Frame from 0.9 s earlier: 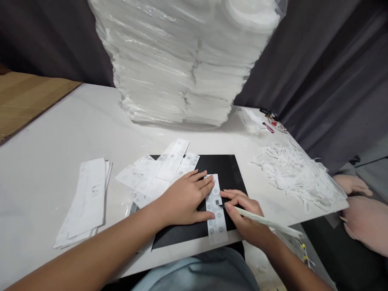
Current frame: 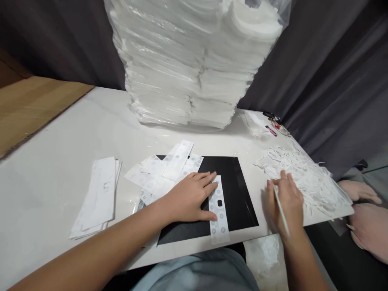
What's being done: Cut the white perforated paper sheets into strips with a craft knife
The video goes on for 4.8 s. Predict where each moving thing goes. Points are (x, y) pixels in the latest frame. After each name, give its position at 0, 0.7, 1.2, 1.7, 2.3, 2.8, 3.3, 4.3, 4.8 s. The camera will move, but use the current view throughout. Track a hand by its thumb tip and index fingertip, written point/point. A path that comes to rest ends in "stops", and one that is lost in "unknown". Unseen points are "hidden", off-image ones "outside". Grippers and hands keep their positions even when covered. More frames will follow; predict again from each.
craft knife with long pale handle: (281, 210) (272, 216) (276, 216) (274, 214) (281, 214) (279, 213) (262, 226) (257, 235) (261, 231)
white patterned paper strip with gray square: (190, 168) (190, 168) (190, 168) (201, 178) (216, 194) (211, 207) (213, 187) stops
right hand: (264, 185)/(263, 184) (253, 189)/(252, 185) (253, 188)/(251, 186) (252, 186)/(249, 187) (258, 184)/(252, 185) (252, 185)/(248, 187) (228, 213)/(227, 219) (224, 216)/(223, 223) (223, 217)/(223, 223)

